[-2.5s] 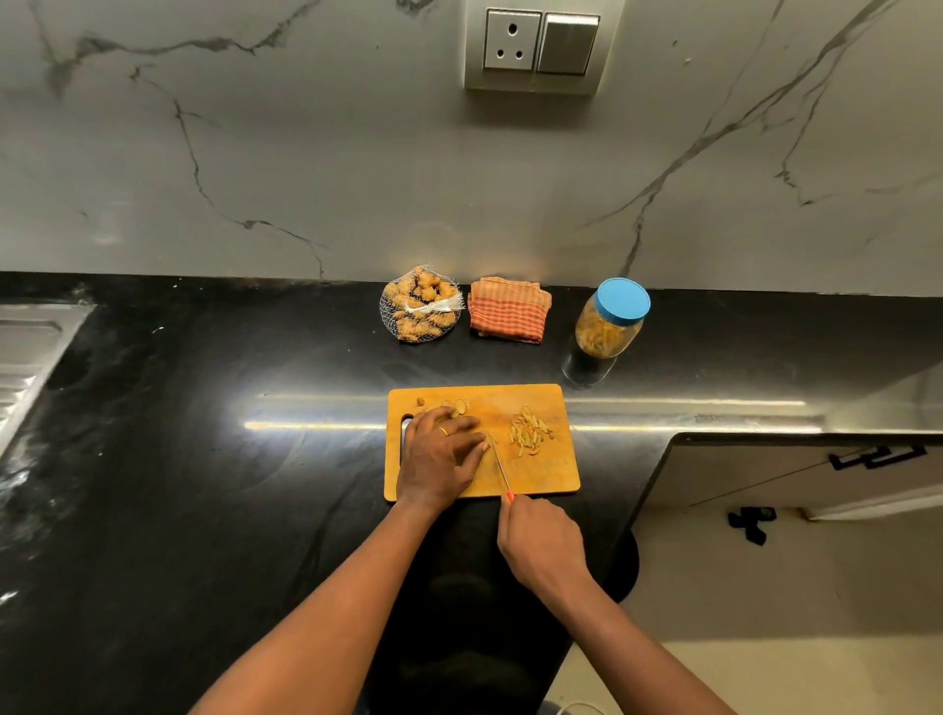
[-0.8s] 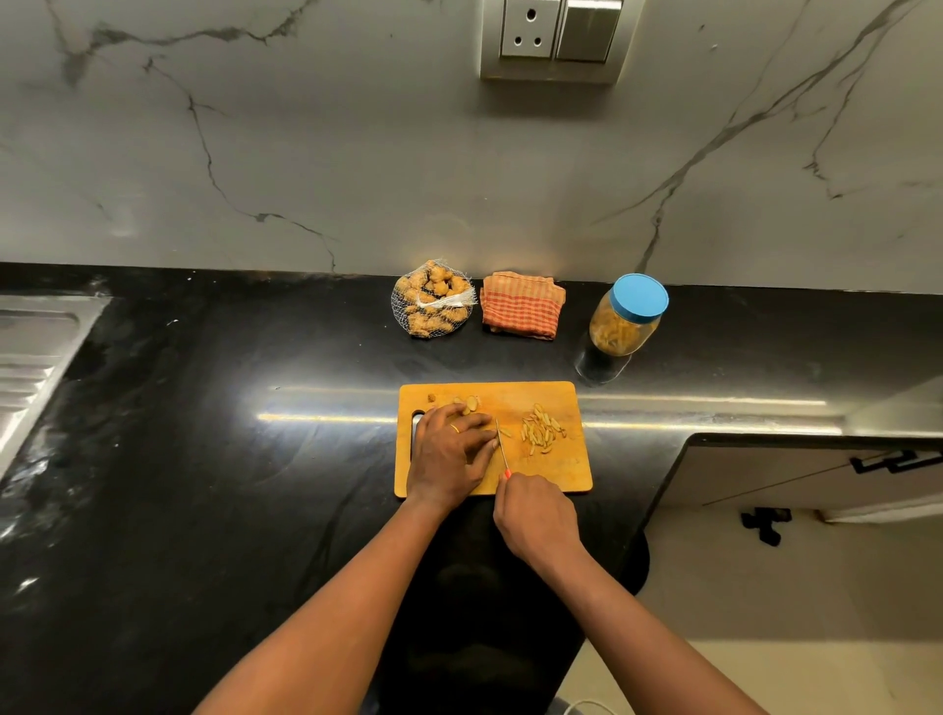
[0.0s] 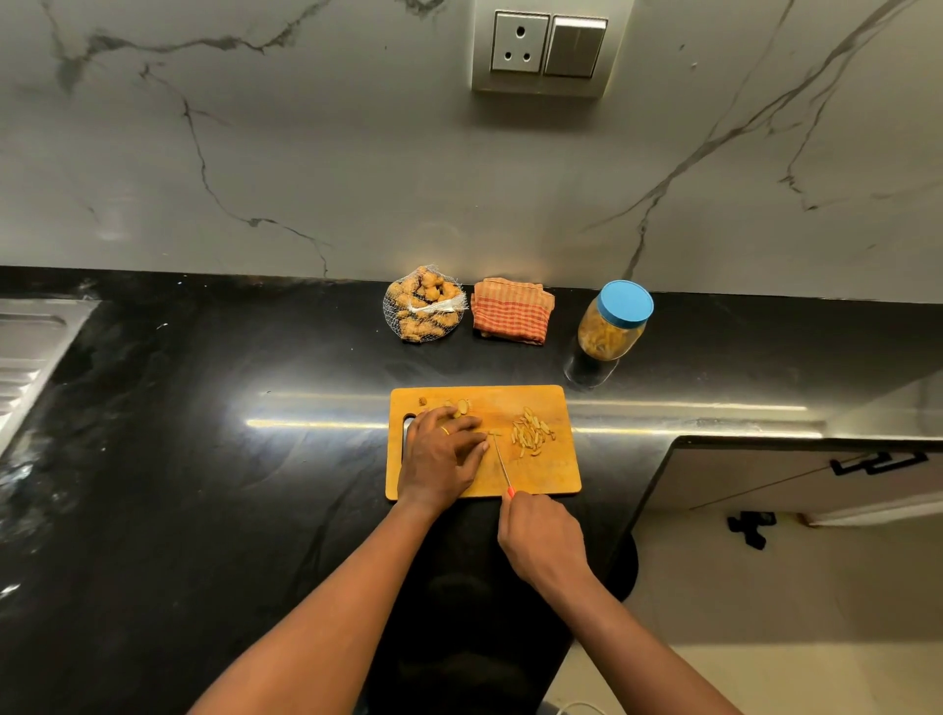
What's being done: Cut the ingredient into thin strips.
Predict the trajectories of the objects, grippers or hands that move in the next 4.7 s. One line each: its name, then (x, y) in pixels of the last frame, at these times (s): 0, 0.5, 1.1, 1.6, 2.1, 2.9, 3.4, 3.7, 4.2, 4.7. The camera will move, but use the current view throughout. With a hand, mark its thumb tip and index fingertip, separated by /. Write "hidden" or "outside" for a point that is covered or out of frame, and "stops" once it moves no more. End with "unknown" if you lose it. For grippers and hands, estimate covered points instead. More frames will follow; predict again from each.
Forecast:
small knife with orange handle: (507, 481) (501, 469) (495, 468) (493, 468) (501, 481) (521, 467) (507, 464) (511, 466) (503, 477) (503, 473)
ginger slice: (461, 407) (461, 407) (461, 407) (461, 407) (461, 407) (461, 407) (462, 410) (471, 424) (485, 447) (488, 447)
left hand: (485, 446)/(482, 439) (482, 446)/(480, 438) (482, 448)/(481, 440) (481, 450)/(483, 443) (482, 450)/(481, 445) (456, 416)/(453, 397) (470, 408)/(461, 394) (490, 430)/(479, 414) (481, 455)/(482, 444) (488, 454)/(482, 444)
right hand: (506, 490)/(514, 512) (500, 477)/(509, 498) (493, 477)/(503, 497) (495, 482)/(500, 496) (501, 491)/(509, 510) (519, 479)/(526, 502) (503, 473)/(512, 499) (508, 476)/(515, 503) (501, 486)/(508, 513) (500, 483)/(508, 508)

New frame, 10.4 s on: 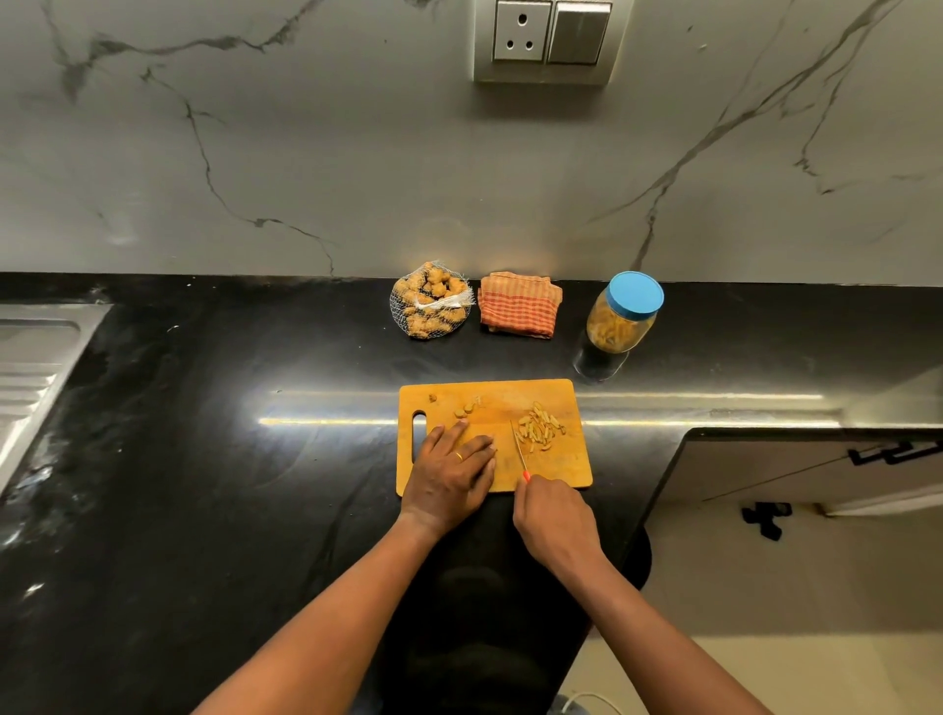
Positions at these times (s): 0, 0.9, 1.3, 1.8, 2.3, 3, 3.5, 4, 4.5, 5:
small knife with orange handle: (523, 464) (504, 469) (504, 467) (511, 477) (510, 471) (504, 471) (507, 467) (499, 469) (524, 465) (512, 465)
left hand: (491, 462)/(490, 451) (490, 461)/(491, 449) (490, 461)/(490, 448) (490, 462)/(490, 450) (489, 462)/(490, 451) (489, 459)/(488, 442) (489, 462)/(485, 439) (474, 452)/(477, 439) (466, 444)/(468, 423) (467, 424)/(461, 420)
right hand: (520, 473)/(527, 495) (503, 482)/(512, 500) (504, 480)/(512, 495) (510, 486)/(518, 507) (508, 479)/(516, 503) (501, 480)/(514, 500) (501, 476)/(512, 496) (496, 478)/(505, 503) (521, 473)/(526, 502) (509, 470)/(516, 496)

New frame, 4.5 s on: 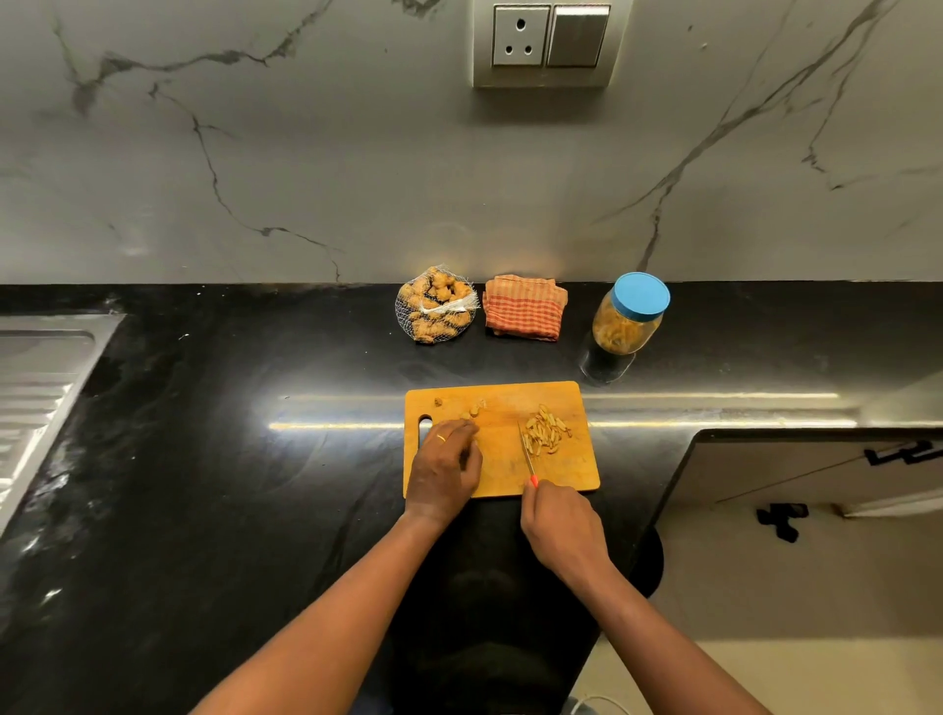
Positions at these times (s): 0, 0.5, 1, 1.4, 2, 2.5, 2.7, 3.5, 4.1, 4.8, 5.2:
small knife with orange handle: (530, 469) (519, 469) (517, 472) (512, 478) (505, 478) (512, 480) (523, 472) (501, 472) (508, 479) (525, 468) (521, 468)
ginger slice: (467, 417) (471, 420) (486, 447) stops
left hand: (472, 448)/(474, 427) (473, 428)/(466, 424) (485, 452)/(486, 436) stops
right hand: (527, 477)/(533, 506) (515, 474)/(523, 500) (514, 478)/(523, 502) (510, 485)/(518, 514) (502, 484)/(511, 507) (514, 491)/(521, 515) (520, 481)/(528, 508) (494, 480)/(506, 504) (507, 484)/(519, 510) (519, 475)/(526, 508) (517, 473)/(526, 505)

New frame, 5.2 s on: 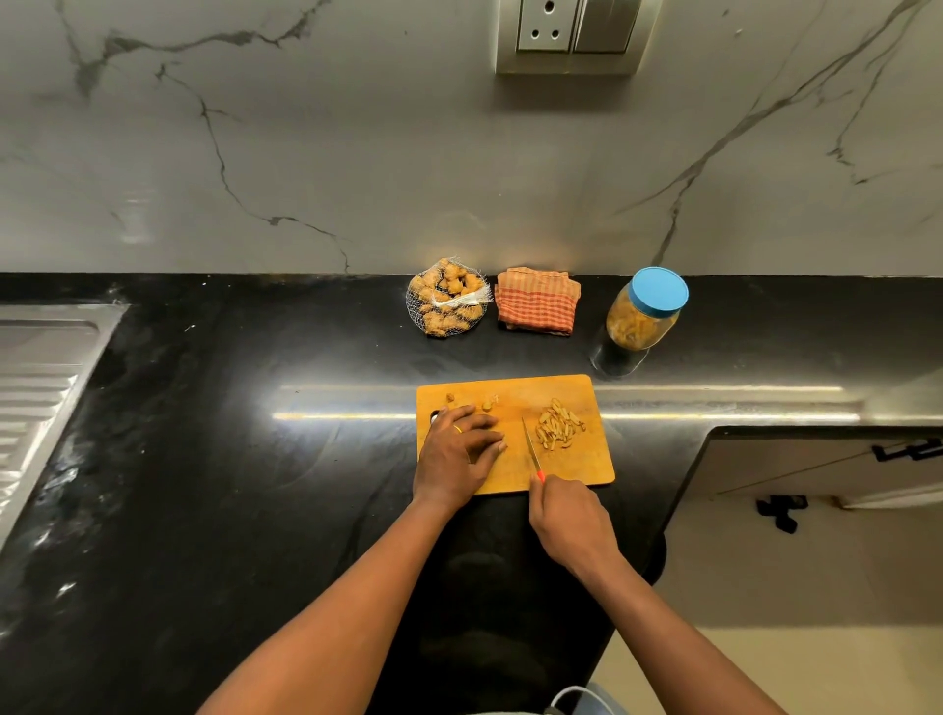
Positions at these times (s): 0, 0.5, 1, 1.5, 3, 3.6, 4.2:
small knife with orange handle: (536, 464) (518, 466) (515, 465) (520, 469) (514, 469) (523, 470) (513, 467)
right hand: (533, 470)/(540, 501) (511, 473)/(522, 497) (511, 470)/(520, 493) (522, 479)/(530, 500) (515, 479)/(523, 500) (520, 478)/(528, 504) (509, 475)/(518, 501)

